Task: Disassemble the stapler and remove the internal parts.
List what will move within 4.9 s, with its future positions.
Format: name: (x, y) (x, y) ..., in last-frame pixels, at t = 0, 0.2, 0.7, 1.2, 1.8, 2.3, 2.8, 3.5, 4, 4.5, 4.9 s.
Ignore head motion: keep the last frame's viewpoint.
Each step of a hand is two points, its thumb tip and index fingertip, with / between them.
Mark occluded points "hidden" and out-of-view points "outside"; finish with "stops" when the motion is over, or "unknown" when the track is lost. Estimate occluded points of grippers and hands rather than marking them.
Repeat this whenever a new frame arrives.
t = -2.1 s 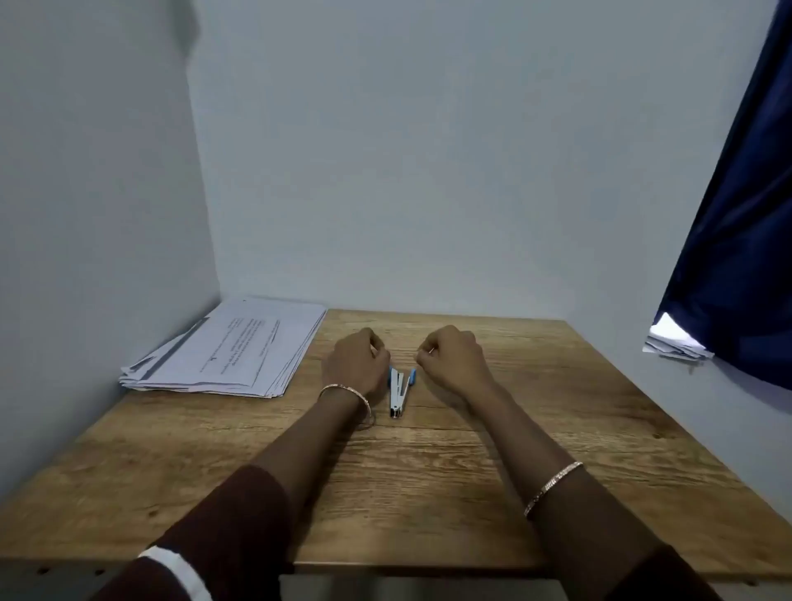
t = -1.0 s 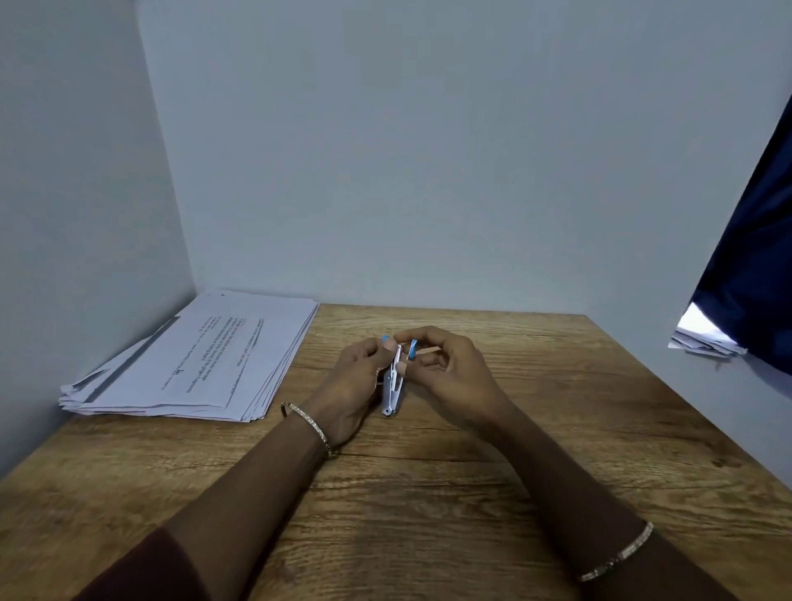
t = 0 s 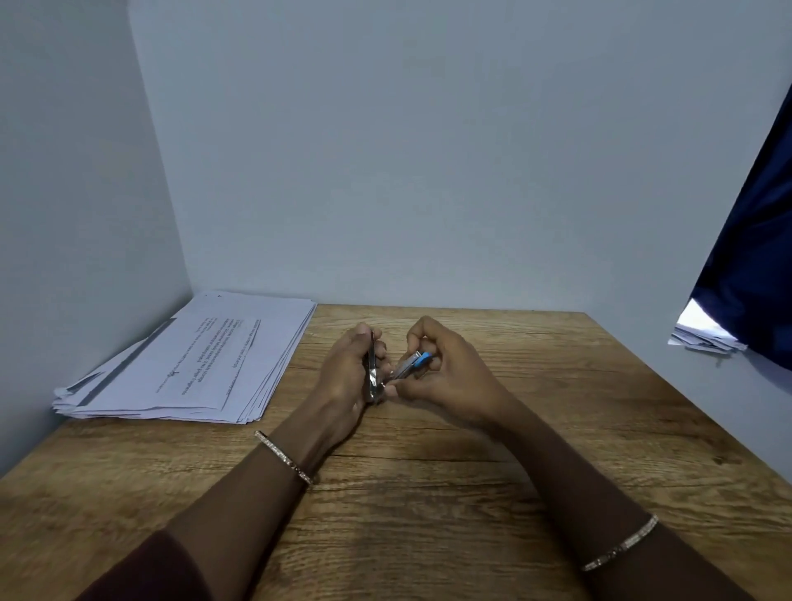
small metal stapler with blue ends: (385, 377) (394, 368) (412, 377) (404, 400) (405, 404) (399, 410) (392, 402) (387, 381) (385, 388) (377, 393) (368, 411)
left hand: (365, 325)/(383, 339) (357, 317)/(375, 333) (396, 324)/(419, 345) (413, 331)/(430, 365) (396, 338)/(425, 350) (393, 350)/(428, 356) (383, 345)/(427, 355) (373, 311)/(393, 331) (371, 327)/(388, 340) (394, 327)/(399, 348) (414, 332)/(401, 354)
right hand: (388, 391)/(411, 358) (416, 348)/(422, 332) (450, 328)/(444, 312) (419, 333)/(423, 307) (404, 349)/(398, 340) (398, 371)/(395, 364) (389, 377)/(396, 371) (387, 369)/(384, 353) (401, 375)/(382, 363) (390, 379)/(386, 376) (392, 403)/(370, 380)

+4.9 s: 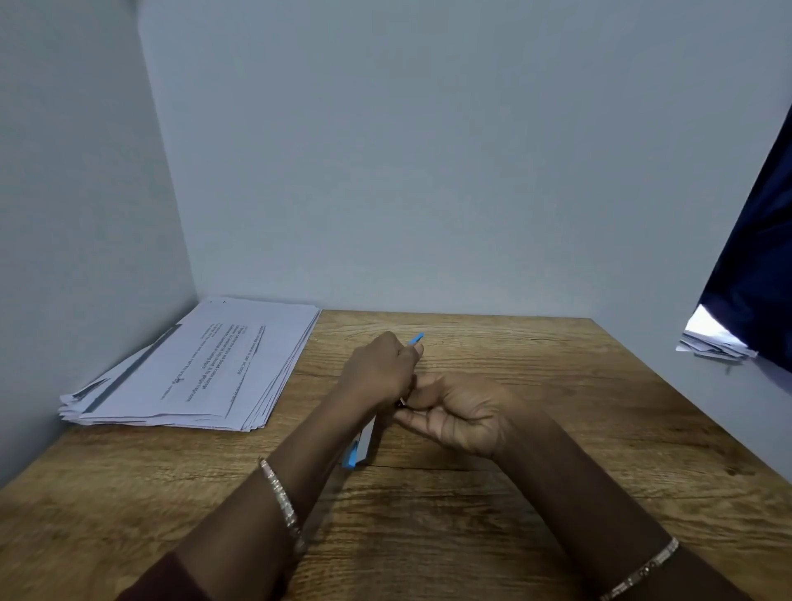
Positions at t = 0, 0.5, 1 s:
small metal stapler with blue ends: (372, 419) (366, 395) (378, 390)
left hand: (419, 340)/(406, 362) (409, 335)/(410, 351) (394, 319)/(406, 341)
right hand: (397, 411)/(374, 388) (387, 401)/(372, 379) (388, 382)/(392, 373)

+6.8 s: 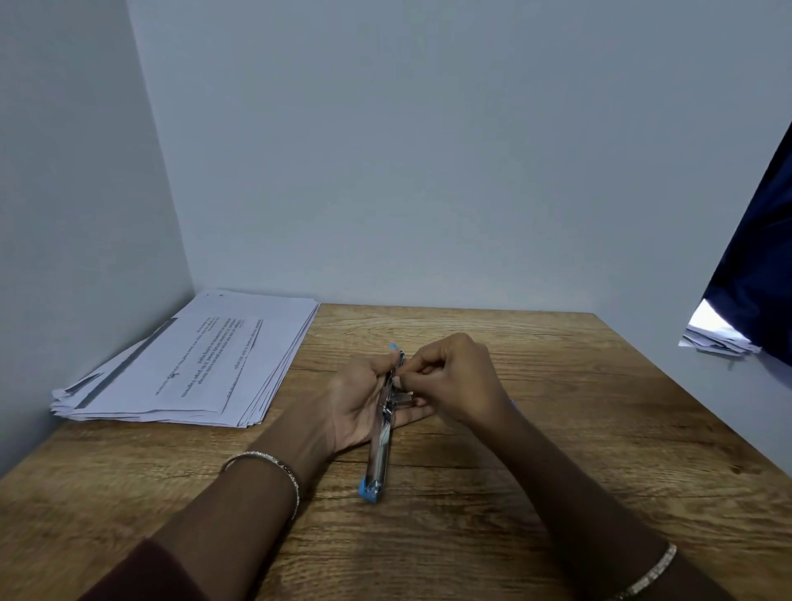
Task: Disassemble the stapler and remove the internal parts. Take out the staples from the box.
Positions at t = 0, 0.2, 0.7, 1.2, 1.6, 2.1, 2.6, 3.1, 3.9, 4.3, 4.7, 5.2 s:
small metal stapler with blue ends: (385, 418) (386, 418) (382, 419) (381, 420) (379, 414) (382, 413) (381, 416) (383, 418) (377, 411) stops
small blue staple box: hidden hidden (509, 417) (509, 417) (509, 417) (509, 417) (514, 418) (460, 349) (416, 345) (412, 338) stops
left hand: (397, 366)/(426, 377) (399, 364)/(427, 375) (389, 361)/(416, 372) (384, 358)/(412, 370) (389, 351)/(416, 365) (396, 349)/(418, 359) (391, 344)/(414, 356) (425, 352)/(433, 351) (406, 338)/(397, 339) (400, 335)/(393, 336) (397, 334)/(387, 332) (400, 339)/(394, 327)
right hand: (404, 378)/(400, 381) (406, 376)/(403, 376) (398, 387)/(401, 386) (392, 387)/(398, 384) (424, 358)/(424, 362) (487, 377)/(489, 383) (502, 449)/(496, 396) (452, 377)/(445, 335) (434, 359)/(430, 349) (443, 362)/(434, 355) (440, 359)/(435, 342) (441, 347)/(429, 346)

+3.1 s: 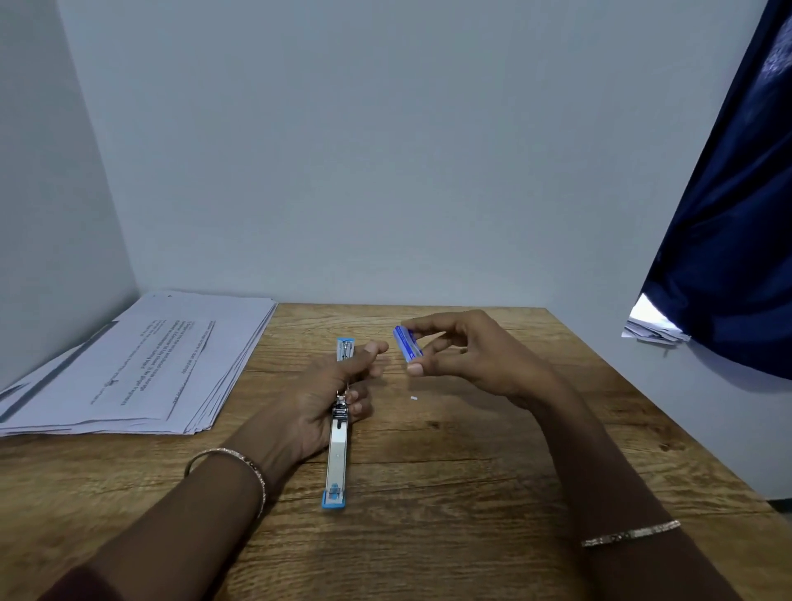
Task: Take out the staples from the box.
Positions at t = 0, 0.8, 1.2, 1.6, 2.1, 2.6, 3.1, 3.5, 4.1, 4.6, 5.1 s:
small metal stapler with blue ends: (340, 418) (334, 410) (330, 406) (327, 405) (329, 407) (330, 411) stops
small blue staple box: (407, 344) (365, 342) (361, 335) (360, 332) (364, 335) (367, 340) (368, 344) stops
left hand: (381, 349)/(391, 349) (362, 336)/(354, 338) (356, 333)/(349, 334) (353, 332)/(344, 330) (357, 337)/(351, 325) (359, 341)/(351, 336) (361, 343)/(352, 339) (365, 347)/(359, 345) stops
right hand: (407, 373)/(401, 332) (391, 356)/(386, 347) (400, 359)/(390, 352) (397, 356)/(391, 339) (397, 344)/(386, 343) (404, 349)/(389, 349) (399, 357)/(388, 353) (396, 365)/(391, 365) (409, 346)/(394, 349) (398, 363)/(392, 365) (400, 357)/(399, 360)

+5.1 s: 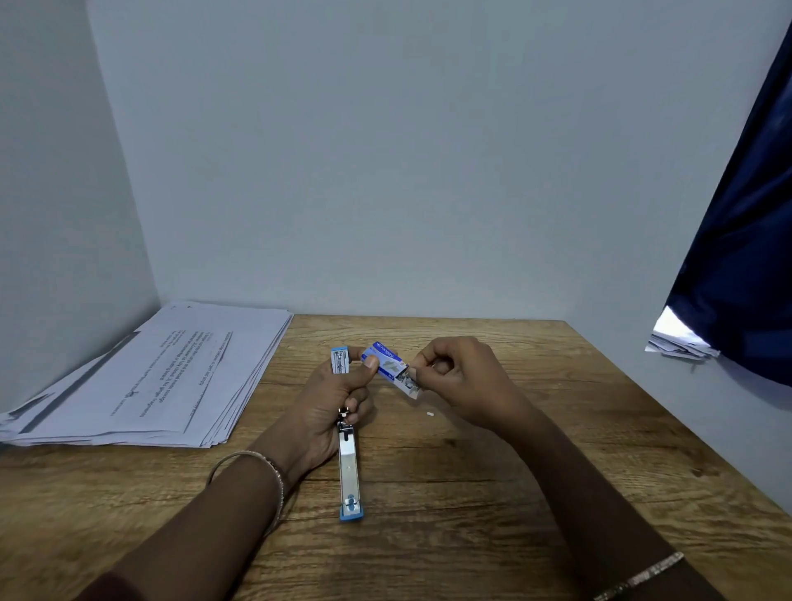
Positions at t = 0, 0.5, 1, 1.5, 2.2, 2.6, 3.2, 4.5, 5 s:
small blue staple box: (389, 364) (388, 363) (388, 365) (387, 366) (387, 365) (391, 370) (386, 369) (381, 361) (374, 352)
left hand: (379, 360)/(371, 359) (377, 361)/(370, 356) (378, 361)/(370, 358) (378, 363)/(368, 359) (377, 361)/(367, 359) (381, 363)/(375, 362) (374, 363)/(366, 361) (370, 356)/(358, 359) (363, 348)/(351, 352)
right hand: (415, 371)/(415, 374) (419, 356)/(417, 367) (416, 381)/(399, 370) (407, 376)/(402, 376) (423, 372)/(411, 367) (408, 379)/(405, 378) (404, 370)/(402, 360) (419, 352)/(424, 338) (399, 362)/(405, 347)

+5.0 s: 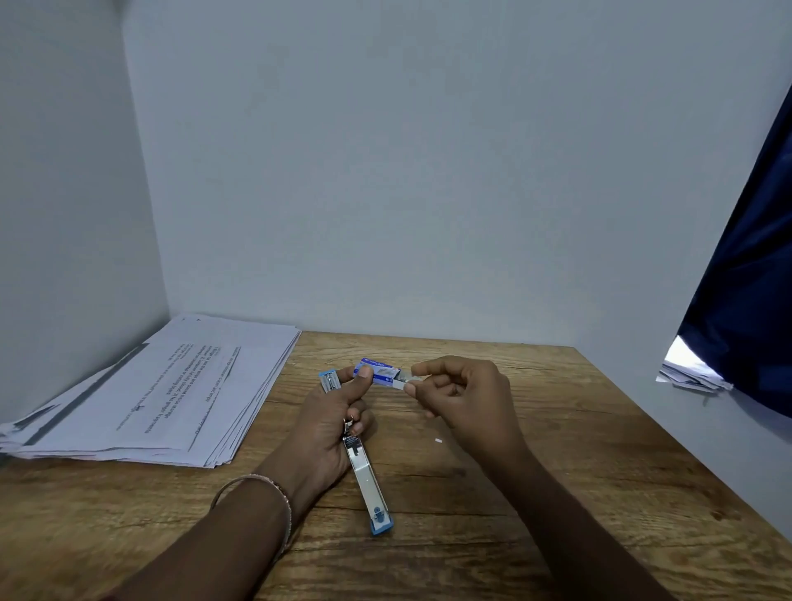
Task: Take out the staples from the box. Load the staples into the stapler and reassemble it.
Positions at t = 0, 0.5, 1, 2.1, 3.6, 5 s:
small metal stapler with blue ends: (353, 446) (351, 446) (352, 447) (365, 451) (392, 468) (394, 470)
small blue staple box: (384, 374) (384, 373) (383, 373) (481, 422) hidden hidden
left hand: (373, 370)/(360, 374) (377, 371)/(360, 370) (381, 369)/(377, 356) (358, 368)/(376, 389) (381, 382)/(418, 399) (384, 385)/(427, 399)
right hand: (409, 386)/(415, 371) (413, 385)/(418, 367) (401, 382)/(397, 356) (492, 438)/(498, 429) (399, 412)/(387, 406) (401, 419)/(390, 411)

